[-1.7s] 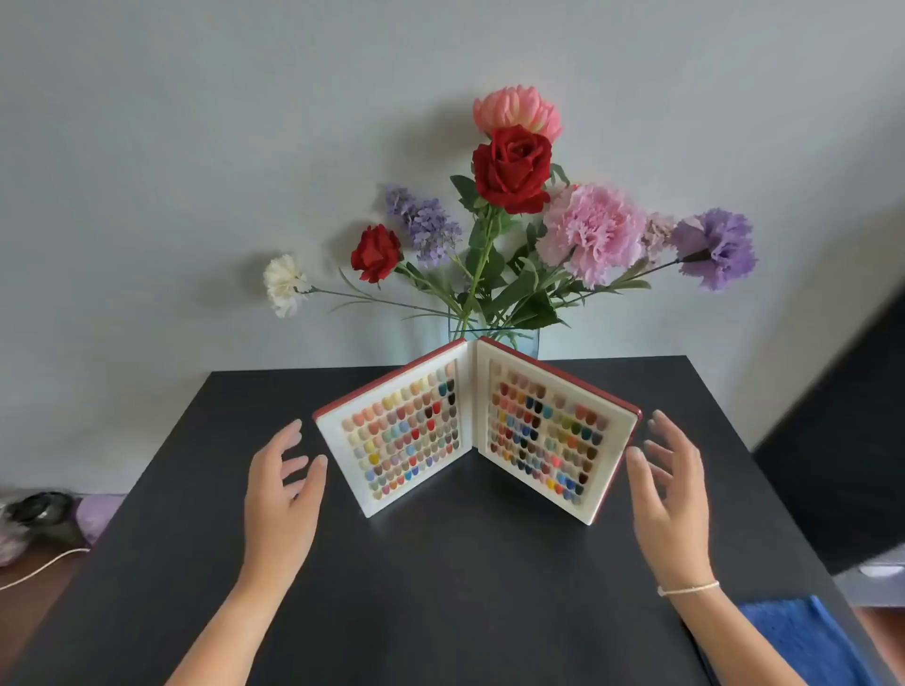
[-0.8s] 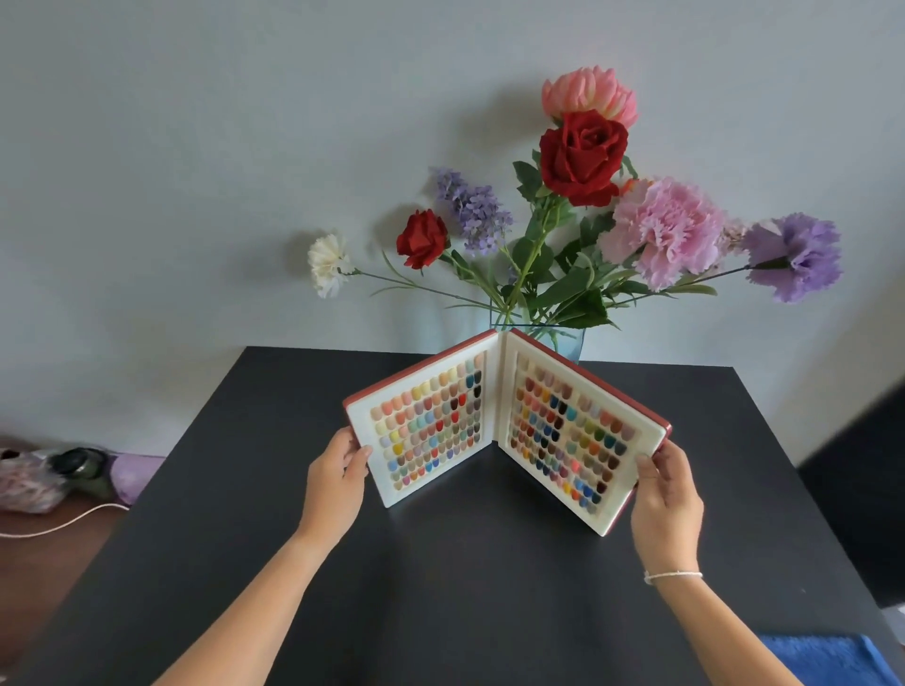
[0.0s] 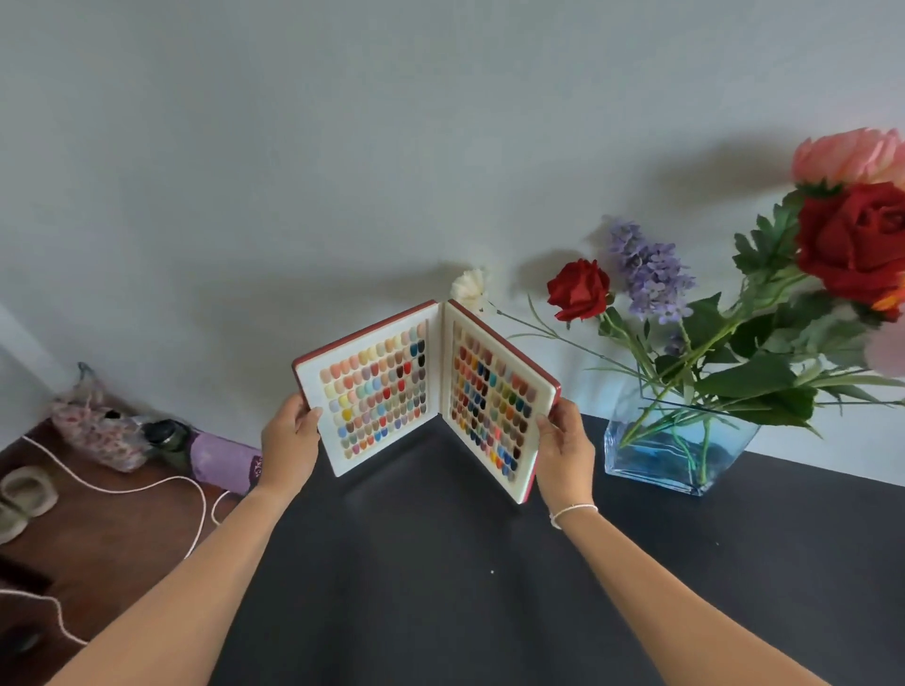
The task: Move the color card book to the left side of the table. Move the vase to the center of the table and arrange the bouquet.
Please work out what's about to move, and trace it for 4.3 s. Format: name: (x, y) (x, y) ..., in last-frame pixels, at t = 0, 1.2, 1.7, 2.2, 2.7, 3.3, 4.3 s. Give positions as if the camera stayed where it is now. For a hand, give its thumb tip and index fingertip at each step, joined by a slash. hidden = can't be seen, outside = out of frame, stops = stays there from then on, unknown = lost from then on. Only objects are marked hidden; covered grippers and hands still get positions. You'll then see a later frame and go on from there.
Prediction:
red-edged nail color card book: (436, 393) (416, 372) (407, 373) stops
blue glass vase with bouquet: (673, 441) (673, 441) (673, 441) (673, 441) (673, 441) (675, 445) (730, 515)
small red rose: (580, 290) (580, 290) (580, 290) (580, 290) (580, 290) (573, 290) (603, 330)
white carnation: (471, 289) (471, 289) (471, 289) (471, 289) (471, 289) (468, 287) (504, 311)
large pink carnation: (891, 349) (891, 349) (891, 349) (891, 349) (891, 349) outside outside
left hand: (322, 409)/(321, 401) (317, 391)/(311, 379) (357, 474)/(357, 453) (502, 518)/(505, 494) (627, 443)/(609, 422) (647, 404)/(635, 396) (696, 470)/(673, 457)
right hand: (536, 417)/(535, 403) (511, 404)/(513, 388) (599, 512)/(600, 496) (769, 606)/(764, 593) (809, 515)/(807, 495) (761, 430)/(754, 423) (835, 507)/(824, 492)

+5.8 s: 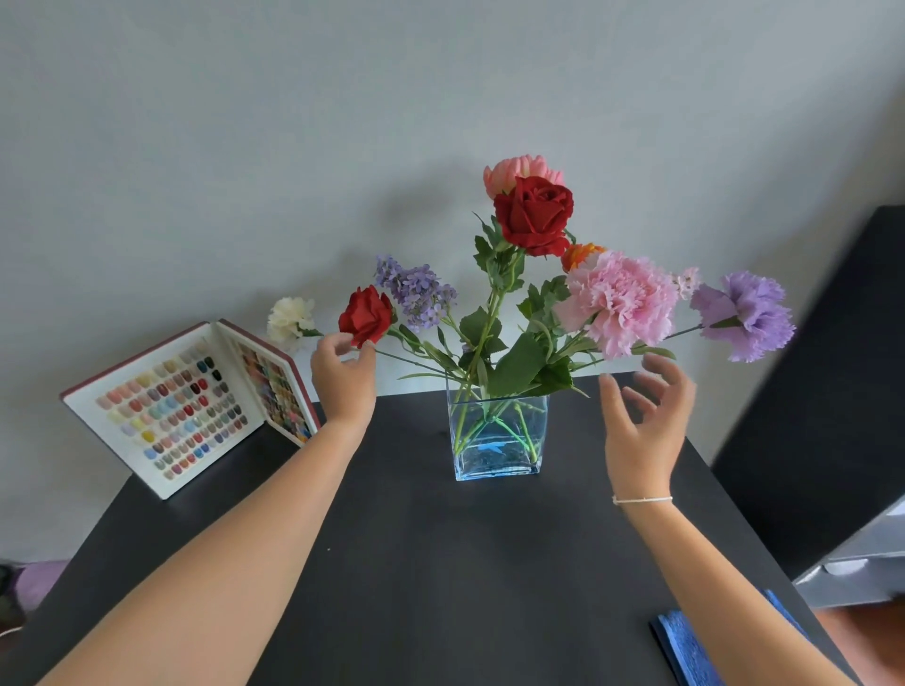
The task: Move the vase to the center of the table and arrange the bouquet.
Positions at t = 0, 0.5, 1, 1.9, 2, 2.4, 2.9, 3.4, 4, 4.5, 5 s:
small red rose: (366, 315) (364, 315) (366, 305) (370, 291) (376, 290) (362, 293) (357, 275) stops
white carnation: (290, 320) (290, 320) (290, 320) (290, 320) (290, 320) (290, 320) (298, 303) (301, 309) (354, 264) (349, 282) (355, 271)
large pink carnation: (618, 300) (588, 280) (568, 265) (538, 244) (543, 247) (559, 253) (572, 261) (574, 263) (578, 268) (587, 273) (593, 274)
left hand: (365, 340)/(353, 337) (374, 335)/(334, 327) (382, 317)/(353, 309) (386, 312)/(371, 300) (391, 312)/(376, 300) (359, 307)/(364, 308) (289, 290)/(271, 276) (288, 309)/(293, 320) (336, 274)/(337, 276) (310, 343)/(309, 337) (364, 292)/(363, 293)
right hand: (604, 374)/(641, 356) (579, 321)/(624, 274) (572, 302)/(581, 278) (545, 273)/(552, 258) (554, 276)/(559, 262) (566, 282)/(576, 255) (576, 289)/(594, 260) (567, 285)/(607, 251) (572, 294)/(613, 261) (585, 300)/(626, 268) (589, 298)/(627, 267)

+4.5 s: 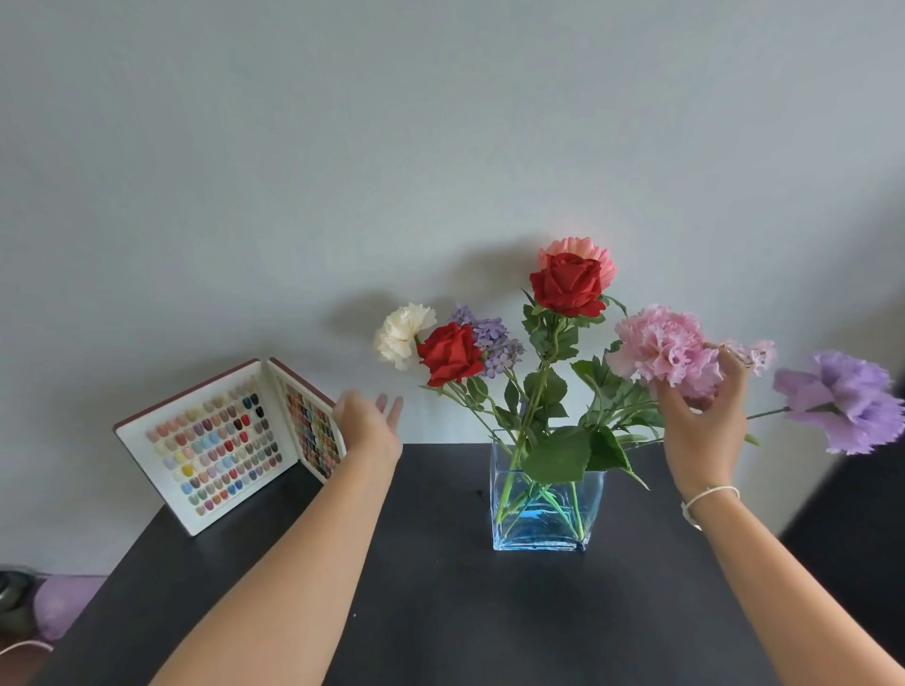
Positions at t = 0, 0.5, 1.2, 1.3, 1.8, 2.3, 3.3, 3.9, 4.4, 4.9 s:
white carnation: (404, 334) (411, 323) (437, 305) (448, 307) (526, 286) (557, 275) (569, 289) (525, 285) (525, 288) (513, 285)
large pink carnation: (665, 349) (670, 349) (666, 346) (668, 348) (670, 348) (673, 346) (678, 349) stops
purple carnation: (841, 402) (841, 402) (841, 402) (841, 402) (841, 402) (841, 402) (841, 402) (841, 402) (842, 404) (718, 295)
left hand: (361, 395)/(358, 386) (419, 346)/(417, 346) (446, 332)/(445, 318) (458, 329)/(459, 321) (525, 312)/(534, 316) (548, 301)/(552, 304) (565, 324)/(550, 313) (514, 324)/(514, 317) (513, 324)/(507, 316) (496, 325)/(495, 316)
right hand: (663, 379)/(711, 349) (667, 377)/(711, 347) (663, 371)/(710, 344) (666, 373)/(714, 346) (666, 377)/(708, 347) (666, 376)/(709, 348) (673, 379)/(717, 351) (762, 447)/(810, 431) (756, 422)/(753, 414) (700, 367)/(686, 345)

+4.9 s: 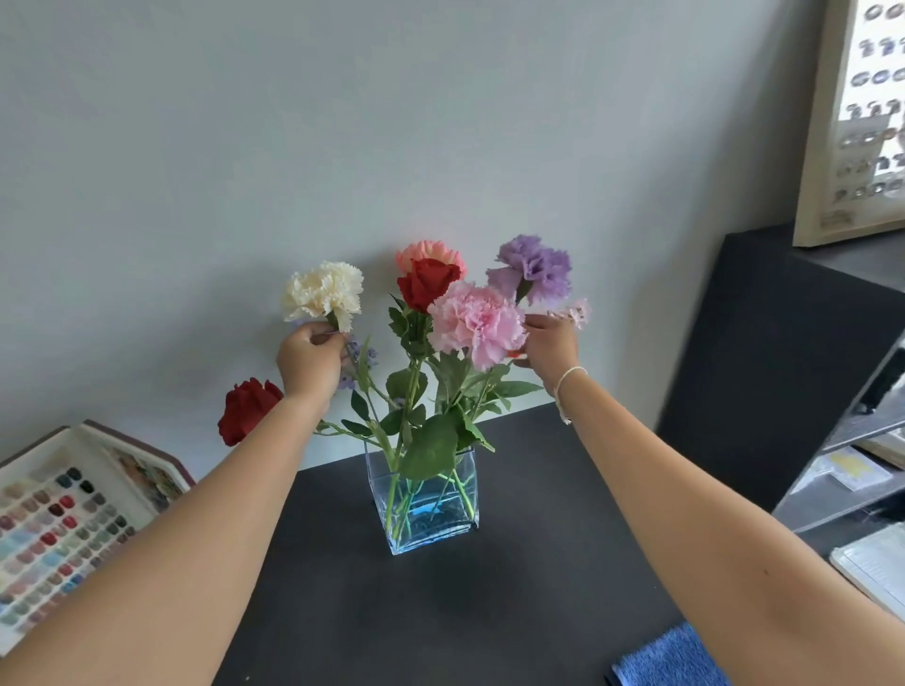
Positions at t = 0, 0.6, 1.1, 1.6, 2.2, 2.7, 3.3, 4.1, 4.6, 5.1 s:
purple carnation: (532, 270) (567, 344) (581, 359) (557, 353) stops
pale pink blossom sprig: (571, 314) (571, 314) (571, 314) (571, 314) (571, 314) (571, 314) (571, 314) (571, 314) (571, 314) (601, 382)
left hand: (333, 334)/(334, 325) (332, 336)/(327, 333) (340, 356)/(339, 346) (319, 392)/(313, 380) (433, 485)/(423, 447) (345, 447)/(349, 446) (362, 480)/(362, 466) (367, 487)/(375, 472) (384, 448)/(395, 436) (427, 442)/(435, 431)
right hand: (529, 337)/(517, 319) (522, 383)/(514, 380) (528, 392)/(525, 389) (534, 404)/(528, 400) (474, 441)/(481, 426) (503, 434)/(497, 429) (490, 443)/(490, 436) (486, 467)/(479, 464) (489, 421)/(503, 415) (505, 441)/(501, 442)

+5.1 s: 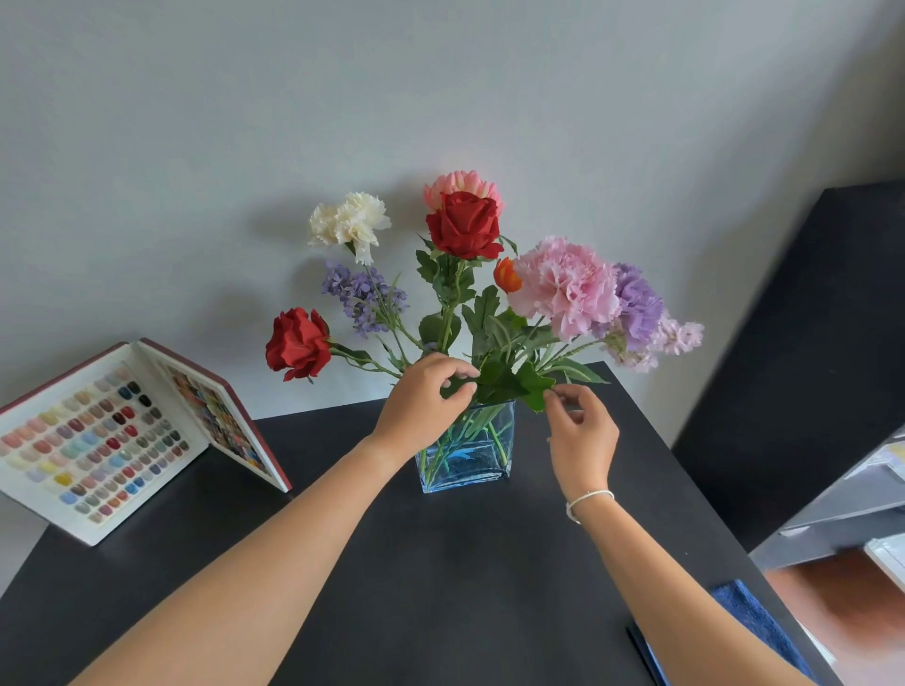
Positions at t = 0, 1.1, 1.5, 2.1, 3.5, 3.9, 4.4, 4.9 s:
large pink carnation: (564, 286) (521, 252) (547, 267) (547, 267) (547, 267) (466, 249) (354, 238) (369, 234)
purple carnation: (636, 303) (636, 303) (636, 303) (636, 303) (577, 283) (561, 268) (488, 238) (519, 253)
pale pink blossom sprig: (662, 341) (674, 396) (682, 399) (675, 400) (645, 286) (617, 272) (552, 236) (564, 292)
left hand: (471, 387)/(480, 377) (480, 357)/(484, 335) (508, 388)/(515, 378) (526, 402)/(546, 374) (423, 353)/(453, 349) (475, 323)/(469, 330) (394, 309)/(392, 321) (397, 308)/(382, 330)
right hand: (551, 393)/(548, 393) (573, 416)/(566, 414) (561, 427)/(559, 422) (614, 397)/(607, 405) (547, 333)/(561, 367) (525, 323)/(525, 351) (495, 293)/(498, 312) (496, 340)/(519, 374)

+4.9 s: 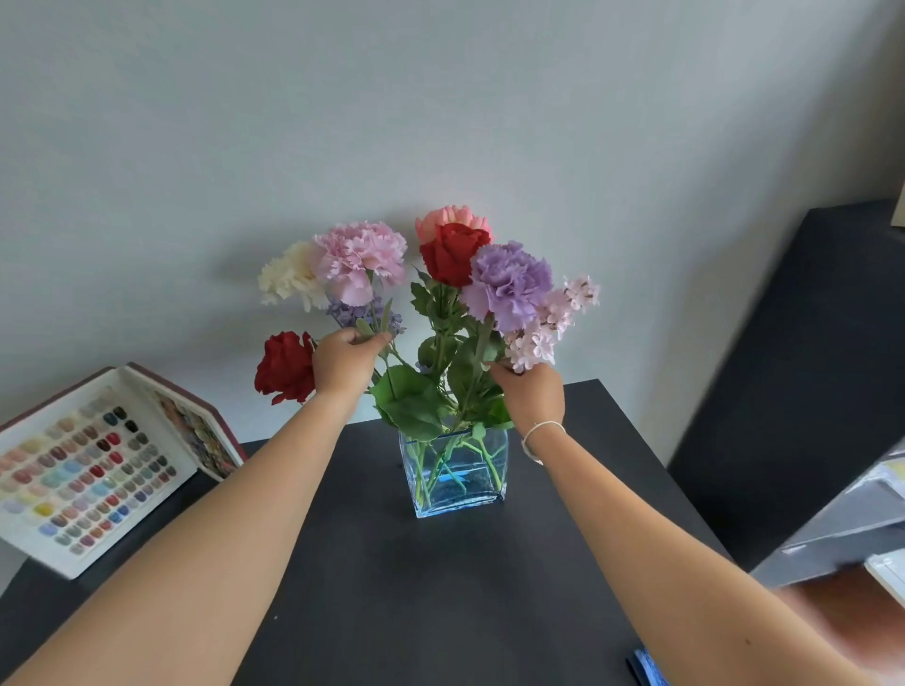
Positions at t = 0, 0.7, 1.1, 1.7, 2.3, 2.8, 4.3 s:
small red rose: (286, 366) (286, 366) (286, 366) (286, 366) (286, 366) (286, 366) (298, 342)
large pink carnation: (359, 259) (363, 264) (418, 269) stops
purple carnation: (508, 284) (533, 298) stops
pale pink blossom sprig: (554, 320) (579, 336) stops
left hand: (388, 331)/(373, 354) (392, 333)/(383, 347) (435, 380)/(414, 401) (429, 402)/(418, 426) (431, 392)/(430, 410) (349, 399)/(348, 408) (318, 358)/(319, 360)
right hand: (488, 363)/(512, 398) (502, 387)/(514, 376) (551, 409)/(551, 411) (553, 422)/(552, 431) (561, 412)/(558, 422) (587, 412)/(587, 420) (441, 458)/(443, 443)

